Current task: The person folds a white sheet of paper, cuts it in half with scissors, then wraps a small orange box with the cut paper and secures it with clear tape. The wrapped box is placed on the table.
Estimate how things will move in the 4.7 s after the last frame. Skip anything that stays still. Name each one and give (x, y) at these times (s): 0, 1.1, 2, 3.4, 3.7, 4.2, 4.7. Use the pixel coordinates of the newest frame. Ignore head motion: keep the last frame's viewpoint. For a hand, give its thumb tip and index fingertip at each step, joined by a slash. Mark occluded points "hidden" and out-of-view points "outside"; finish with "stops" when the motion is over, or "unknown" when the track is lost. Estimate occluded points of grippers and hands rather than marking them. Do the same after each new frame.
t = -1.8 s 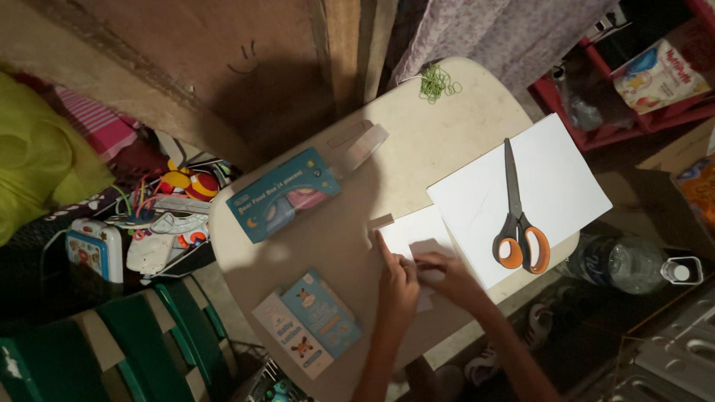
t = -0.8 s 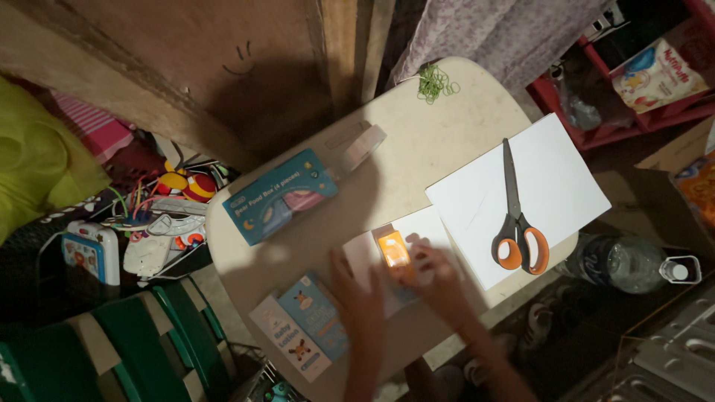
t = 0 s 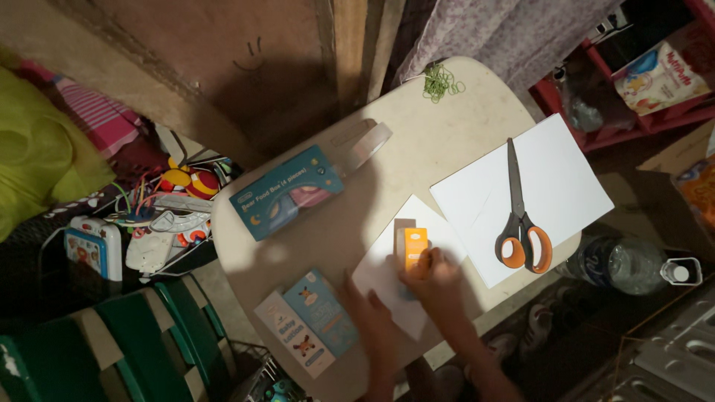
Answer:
small orange box: (416, 261) (408, 274) (404, 275) (407, 265) (414, 265) stops
left hand: (370, 292)/(348, 272) (371, 288)/(352, 272) (406, 345)/(404, 337) (413, 291)/(404, 287) (419, 291)/(418, 273) (422, 299)/(422, 265) (423, 292)/(421, 263)
right hand: (404, 273)/(411, 261) (410, 282)/(416, 271) (415, 284)/(416, 271) (429, 307)/(426, 289) (427, 313)/(430, 298) (424, 309)/(427, 300) (422, 300)/(428, 306)

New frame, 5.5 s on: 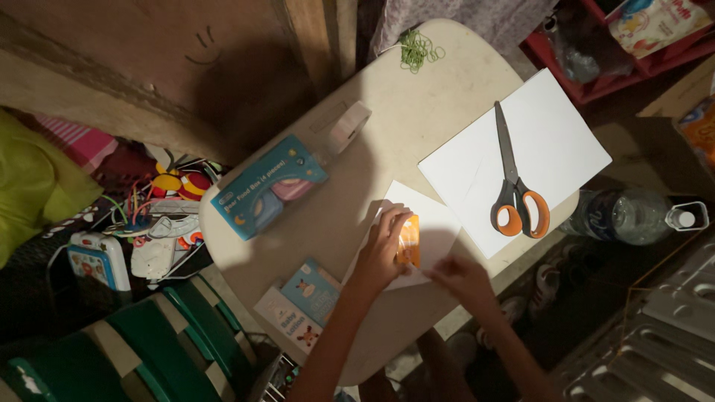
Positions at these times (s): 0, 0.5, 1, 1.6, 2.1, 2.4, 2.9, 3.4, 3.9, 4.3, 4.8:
small white paper sheet: (402, 241) (405, 240) (409, 237) (409, 236) (404, 234) (402, 233) (388, 230) (395, 241) (405, 230) (399, 230) (397, 233)
small orange box: (408, 247) (408, 245) (409, 243) (406, 242) (401, 238) (399, 237) (397, 236) (400, 238) (403, 229) stops
left hand: (420, 266)/(408, 217) (411, 274)/(411, 214) (416, 265)/(408, 213) (420, 264)/(402, 214) (409, 269)/(398, 208) (404, 268)/(398, 207) (403, 265)/(394, 206) (413, 241)/(378, 205) (414, 228)/(381, 193) (414, 225)/(382, 197) (403, 222)/(367, 211)
right hand: (429, 275)/(436, 275) (443, 263)/(451, 261) (430, 264)/(457, 262) (433, 270)/(439, 271) (426, 254)/(428, 248) (430, 250)/(434, 254) (417, 256)/(417, 250) (433, 241)/(431, 232) (428, 263)/(432, 258) (422, 258)/(428, 251) (442, 288)/(461, 274)

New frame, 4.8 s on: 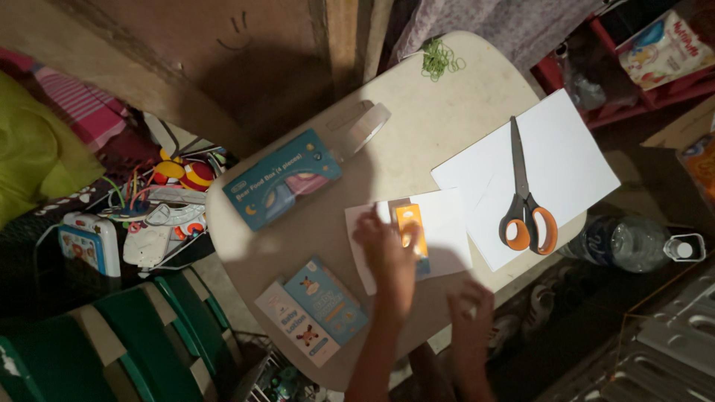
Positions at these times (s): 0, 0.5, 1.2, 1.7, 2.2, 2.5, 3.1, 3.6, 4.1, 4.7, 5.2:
small white paper sheet: (409, 240) (420, 234) (432, 228) (433, 231) (410, 236) (405, 235) (401, 236) (421, 234) (418, 242) (412, 217) (415, 231)
small orange box: (412, 239) (410, 239) hidden hidden hidden hidden hidden (409, 239) (420, 237) (437, 241) (413, 238)
left hand: (415, 229)/(380, 215) (376, 241)/(357, 221) (416, 237)/(396, 210) (413, 260)/(402, 223) (415, 253)/(401, 227) (409, 232)/(407, 231) (399, 242)/(390, 247) (412, 240)/(369, 222) (372, 258)/(362, 230) (375, 232)/(364, 205) (392, 271)/(367, 249)
right hand: (448, 299)/(468, 286) (416, 250)/(428, 234) (428, 252)/(426, 237) (450, 238)/(468, 229) (430, 251)/(432, 248) (414, 256)/(416, 253) (405, 259)/(407, 261) (448, 239)/(467, 218) (409, 251)/(432, 234) (422, 253)/(447, 244) (399, 238)/(428, 232)

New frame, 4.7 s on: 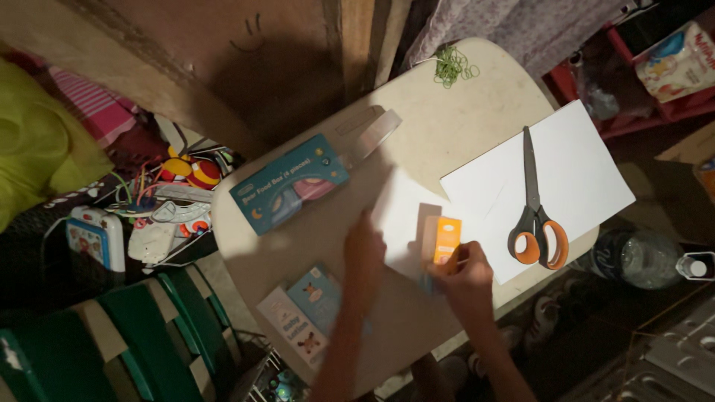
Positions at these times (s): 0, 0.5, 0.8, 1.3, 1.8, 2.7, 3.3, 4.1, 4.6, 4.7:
small white paper sheet: (418, 226) (421, 240) (419, 245) (410, 251) stops
small orange box: (444, 252) (420, 247) (416, 249) stops
black and orange scissors: (534, 209) (534, 209) (534, 209) (528, 216) (504, 245) (390, 225) (400, 234) (527, 209) (518, 215) (518, 215)
left hand: (380, 239)/(370, 211) (395, 279)/(372, 256) (391, 277)/(361, 250) (342, 153)/(331, 144) (338, 165)/(341, 153) (346, 172)/(357, 159) (340, 172)/(364, 153) (340, 167)/(368, 147) (334, 166)/(361, 149) (334, 168)/(358, 148)
right hand: (427, 263)/(453, 255) (404, 246)/(434, 241) (402, 252)/(433, 236) (517, 248)/(546, 234) (526, 286)/(510, 274) (417, 255)/(411, 268) (420, 270)/(419, 280) (525, 240)/(542, 226) (407, 162)/(399, 161) (396, 137)/(383, 146)

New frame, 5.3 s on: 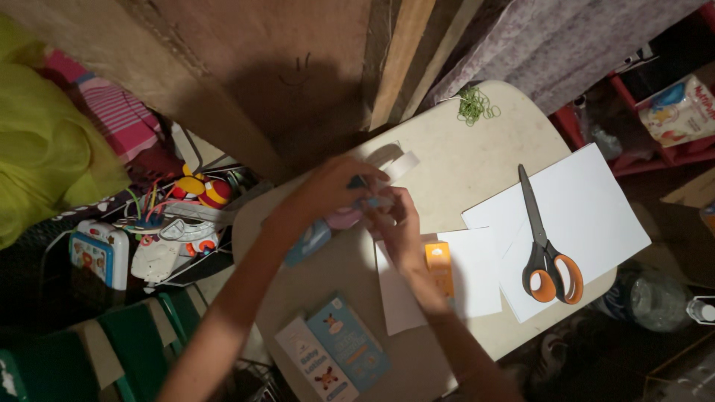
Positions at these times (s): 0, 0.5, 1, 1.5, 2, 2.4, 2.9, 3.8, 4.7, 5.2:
small white paper sheet: (439, 279) (439, 279) (439, 279) (439, 279) (439, 279) (439, 279) (439, 279) (430, 281) (435, 275) (450, 269)
roll of clear tape: (397, 169) (394, 168) (391, 169) (383, 180) (385, 178) (402, 172) (402, 172) (447, 157) (406, 192) (406, 192)
teal Bear Food Box package: (333, 219) (331, 220) (321, 212) stops
small piece of clear tape: hidden hidden hidden hidden (395, 187) (403, 192) (454, 255) (469, 98) (491, 186) (485, 233)
left hand: (368, 196)/(385, 178) (356, 183)/(356, 151) (349, 201)/(335, 165) (338, 202)/(321, 168) (336, 200)/(321, 167) (343, 212)/(334, 183) (421, 268)/(411, 232) (379, 287)/(358, 257) (402, 287)/(390, 271) (447, 288)/(433, 275)
right hand: (365, 207)/(376, 192) (365, 210)/(382, 183) (389, 196)/(394, 189) (384, 196)/(394, 196) (394, 182)/(411, 180) (396, 194)/(416, 186) (458, 266)/(454, 262) (458, 170)/(480, 103) (445, 225)/(495, 189) (449, 285)/(487, 239)

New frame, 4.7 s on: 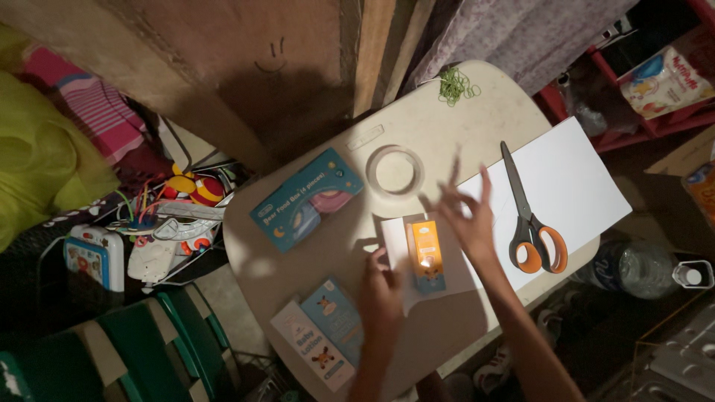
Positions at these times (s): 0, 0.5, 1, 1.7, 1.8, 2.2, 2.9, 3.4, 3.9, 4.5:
small white paper sheet: (430, 257) (446, 249) (447, 251) stops
small piece of clear tape: (481, 165) (477, 211) (469, 218) (452, 246) (450, 244) (447, 248) (444, 250) (448, 249) (448, 249) hidden
left hand: (398, 269)/(386, 255) (442, 268)/(428, 256) (438, 260)/(425, 249) (442, 268)/(423, 246) (442, 268)/(423, 243) (443, 264)/(420, 241) (441, 253)/(420, 249) (436, 258)/(423, 247) (438, 264)/(423, 250) (440, 263)/(425, 250)
right hand: (438, 207)/(485, 168) (444, 265)/(480, 218) (459, 256)/(472, 224) (455, 255)/(456, 260) (451, 254)/(455, 257) (444, 253)/(453, 254) (444, 256)/(450, 246) (475, 251)/(475, 251) (446, 284)/(444, 258) (447, 283)/(448, 259)

